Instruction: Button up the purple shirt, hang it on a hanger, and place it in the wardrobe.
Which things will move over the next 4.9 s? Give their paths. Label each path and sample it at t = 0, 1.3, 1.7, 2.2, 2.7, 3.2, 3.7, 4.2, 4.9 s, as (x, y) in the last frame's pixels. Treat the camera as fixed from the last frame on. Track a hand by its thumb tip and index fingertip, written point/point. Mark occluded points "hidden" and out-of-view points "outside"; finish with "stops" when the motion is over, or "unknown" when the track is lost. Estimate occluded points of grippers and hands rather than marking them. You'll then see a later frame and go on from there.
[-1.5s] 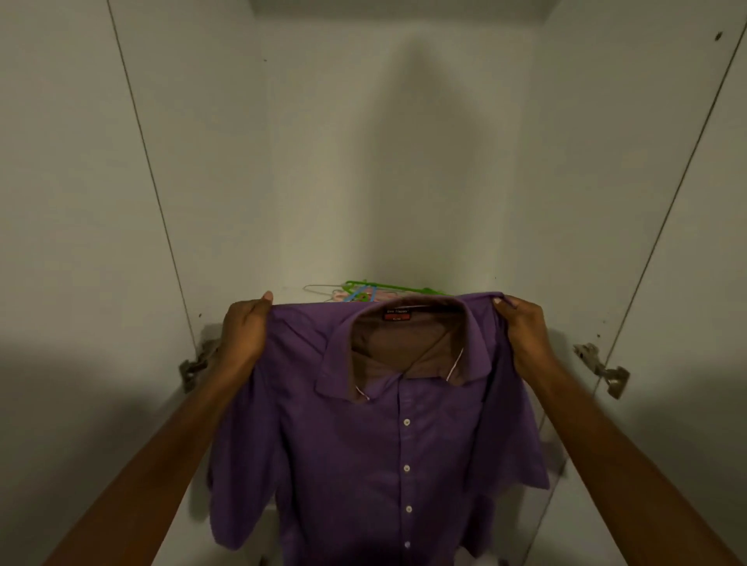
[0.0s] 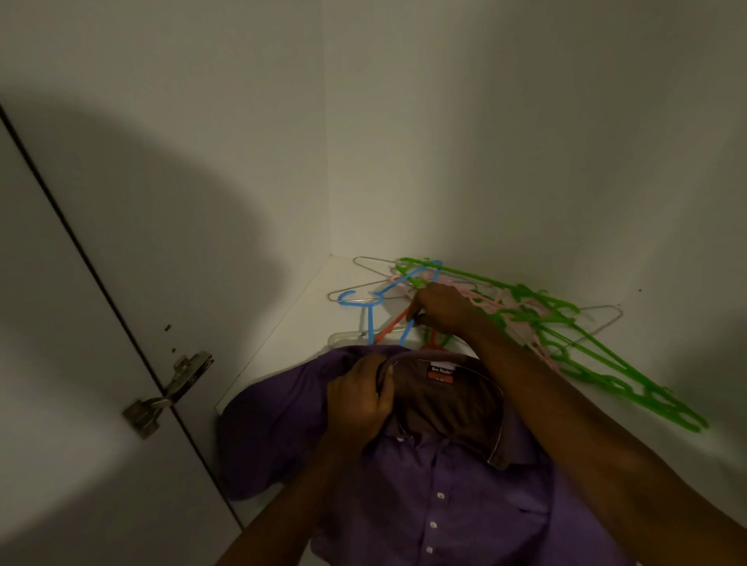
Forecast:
purple button-up shirt: (432, 484) (412, 476) (413, 478) (412, 479) (408, 494) (412, 503) (410, 502) (409, 489) (415, 478)
blue plastic hanger: (391, 301) (350, 325) (334, 322) (319, 265) (431, 228) (475, 303) (469, 298) (455, 292) (469, 327)
left hand: (388, 368)/(382, 366) (380, 358)/(375, 354) (377, 359)/(377, 354) (378, 358)/(377, 361) (386, 357)/(379, 365) (396, 368)/(405, 344) (422, 335)/(412, 342) (432, 322)/(422, 319) (379, 339)/(395, 323)
right hand: (419, 320)/(410, 315) (365, 313)/(362, 306) (358, 296)/(346, 290) (357, 267)/(343, 259) (457, 258)/(445, 255) (499, 324)/(482, 326) (507, 310)/(474, 325) (497, 292)/(490, 309) (503, 342)/(504, 338)

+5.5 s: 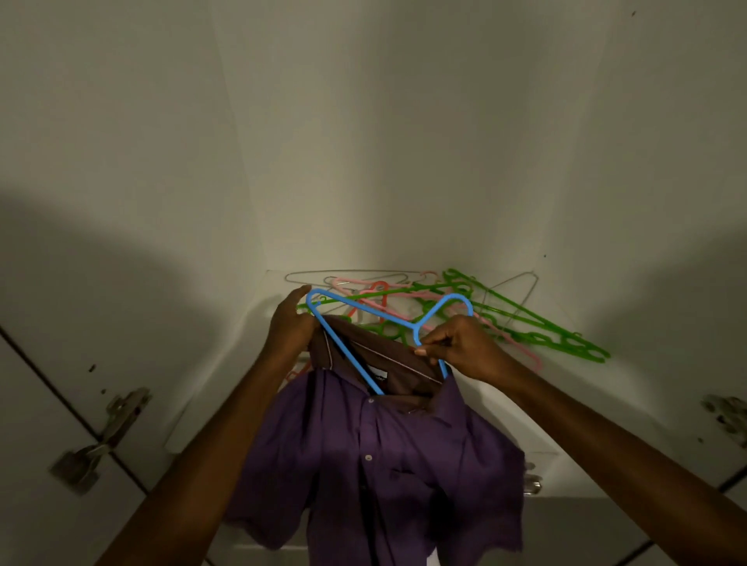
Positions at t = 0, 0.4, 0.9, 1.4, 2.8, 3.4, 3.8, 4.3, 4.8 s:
purple button-up shirt: (376, 461) (379, 464) (379, 461) (386, 459) (388, 469) stops
blue plastic hanger: (394, 336) (399, 349) (400, 354) (417, 342) (384, 345) stops
left hand: (318, 319)/(320, 294) (317, 323)/(324, 317) (312, 330)/(323, 325) (315, 374)/(317, 354) (376, 375)/(377, 370) (388, 364)/(384, 369) (382, 370)/(379, 369) (382, 369)/(384, 369) (388, 369)/(388, 373)
right hand: (419, 352)/(424, 356) (421, 369)/(444, 357) (452, 311)/(439, 320) (439, 286)/(434, 304) (403, 373)/(411, 398) (402, 370)/(400, 377) (397, 375)/(397, 377) (392, 374)/(396, 382) (393, 382)/(396, 382)

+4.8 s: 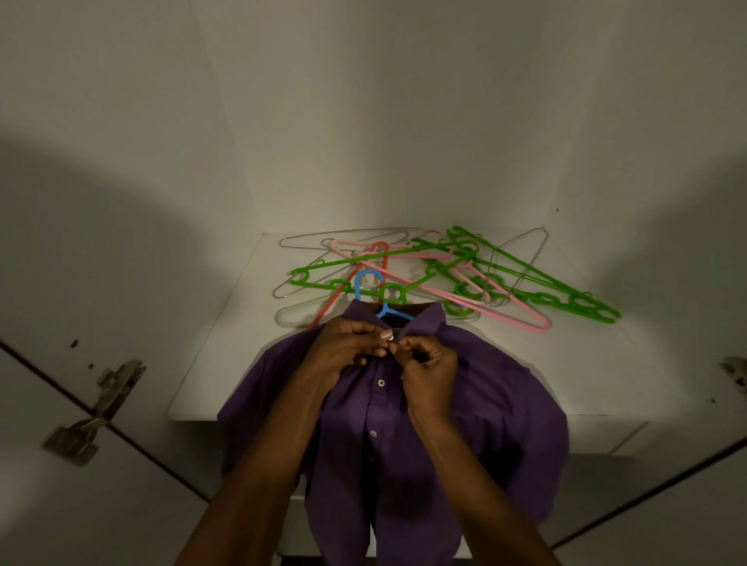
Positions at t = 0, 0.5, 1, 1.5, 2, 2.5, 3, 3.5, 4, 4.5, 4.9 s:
right hand: (394, 348)/(397, 348) (396, 348)/(399, 347) (397, 347)/(399, 344) (395, 352)/(392, 339) stops

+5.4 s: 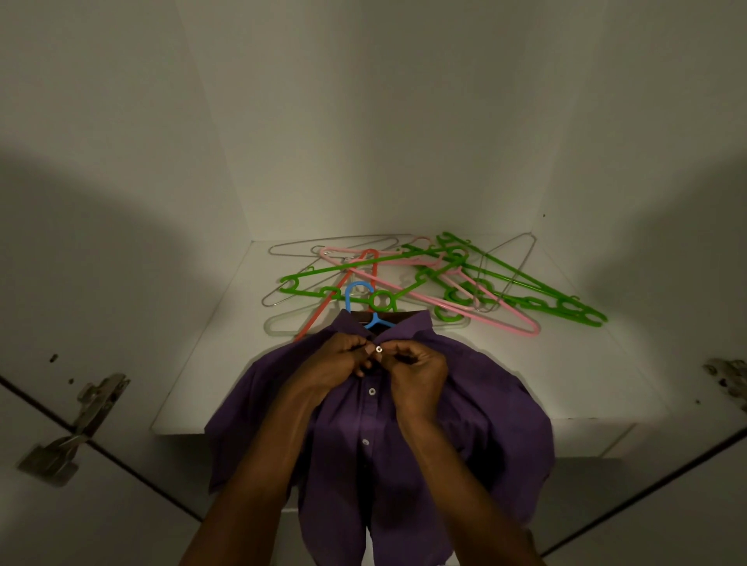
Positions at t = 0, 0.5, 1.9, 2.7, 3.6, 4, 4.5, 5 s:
purple button-up shirt: (379, 441) (381, 439) (386, 396) (430, 339) (431, 340) (430, 344) (450, 271) (585, 88)
blue plastic hanger: (376, 320) (376, 320) (403, 258) (465, 147) (475, 160) (461, 140) outside outside
left hand: (370, 347)/(380, 356) (370, 349)/(366, 346) (398, 210)/(394, 203) (407, 153)/(333, 195) (305, 209)/(278, 225) (267, 191)/(233, 219) (304, 72)/(276, 129) outside
right hand: (380, 354)/(381, 347) (382, 353)/(381, 350) (448, 281)/(441, 278) (479, 172)/(492, 161) (507, 178)/(506, 168) (501, 159)/(497, 99) (720, 152)/(697, 171) outside

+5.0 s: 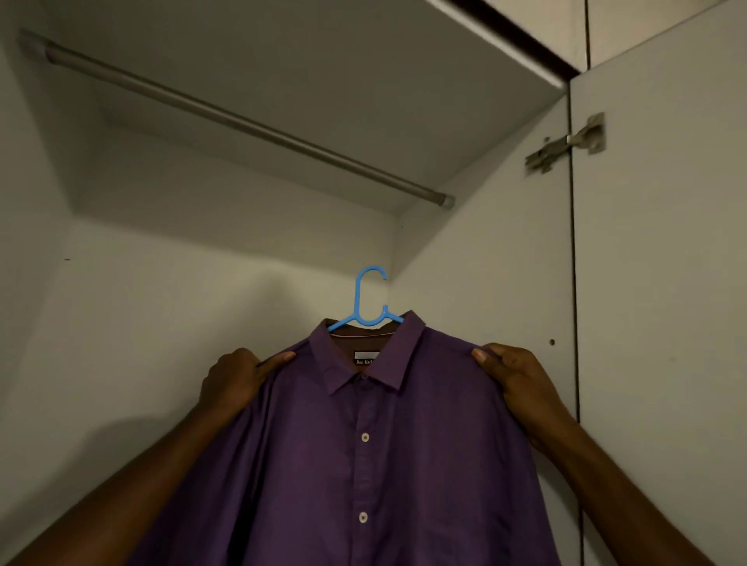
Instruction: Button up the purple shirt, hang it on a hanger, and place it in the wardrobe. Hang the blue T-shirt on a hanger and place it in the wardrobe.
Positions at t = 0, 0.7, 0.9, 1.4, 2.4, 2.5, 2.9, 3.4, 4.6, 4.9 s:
purple button-up shirt: (364, 461) (416, 336) (428, 324) (445, 327) (432, 392) (431, 403) (431, 403) (431, 403) hidden hidden
blue plastic hanger: (369, 320) (399, 239) (409, 223) (422, 226) (423, 234) (423, 234) (423, 234) hidden hidden hidden
left hand: (296, 350)/(258, 385) (362, 276)/(347, 294) (374, 258)/(361, 277) (387, 259)/(369, 276) (356, 341)/(343, 323) (341, 361)/(331, 338) (259, 528)/(242, 477) outside unknown
right hand: (478, 345)/(465, 367) (465, 234)/(472, 253) (472, 214)/(479, 238) (487, 225)/(490, 250) (470, 315)/(472, 275) (454, 332)/(460, 299) (386, 459)/(399, 415) outside unknown

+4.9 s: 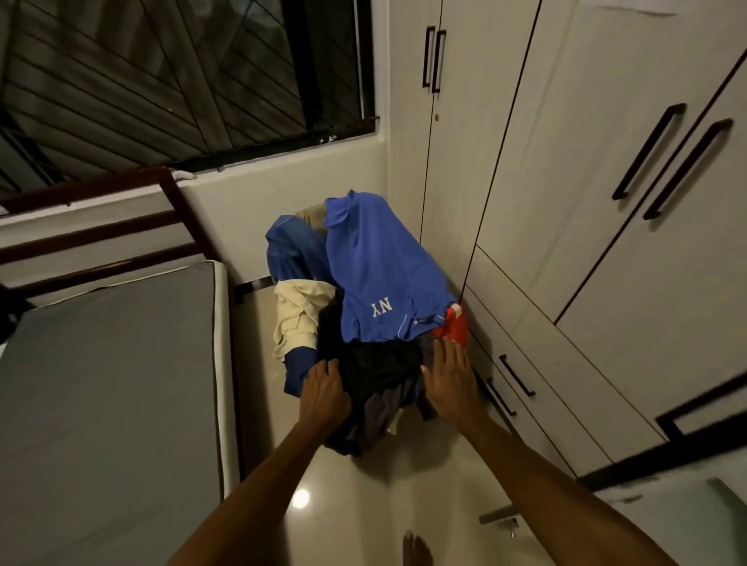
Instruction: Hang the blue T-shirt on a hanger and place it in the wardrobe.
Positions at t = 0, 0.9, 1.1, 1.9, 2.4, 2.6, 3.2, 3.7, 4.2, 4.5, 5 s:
blue NY polo T-shirt: (383, 271) (376, 248) (376, 248) (384, 224) (410, 257) (437, 307) (419, 437) outside outside hidden hidden
left hand: (346, 391)/(337, 363) (378, 326)/(378, 315) (383, 325)/(383, 313) (412, 300)/(404, 304) (442, 289)/(427, 300) (455, 302)/(454, 303) (463, 324)/(428, 292) outside/(670, 434) unknown
right hand: (422, 372)/(439, 348) (427, 314)/(441, 310) (428, 311)/(436, 310) (437, 244)/(448, 251) (453, 198)/(461, 201) (459, 191)/(451, 191) (487, 286)/(483, 268) outside outside unknown

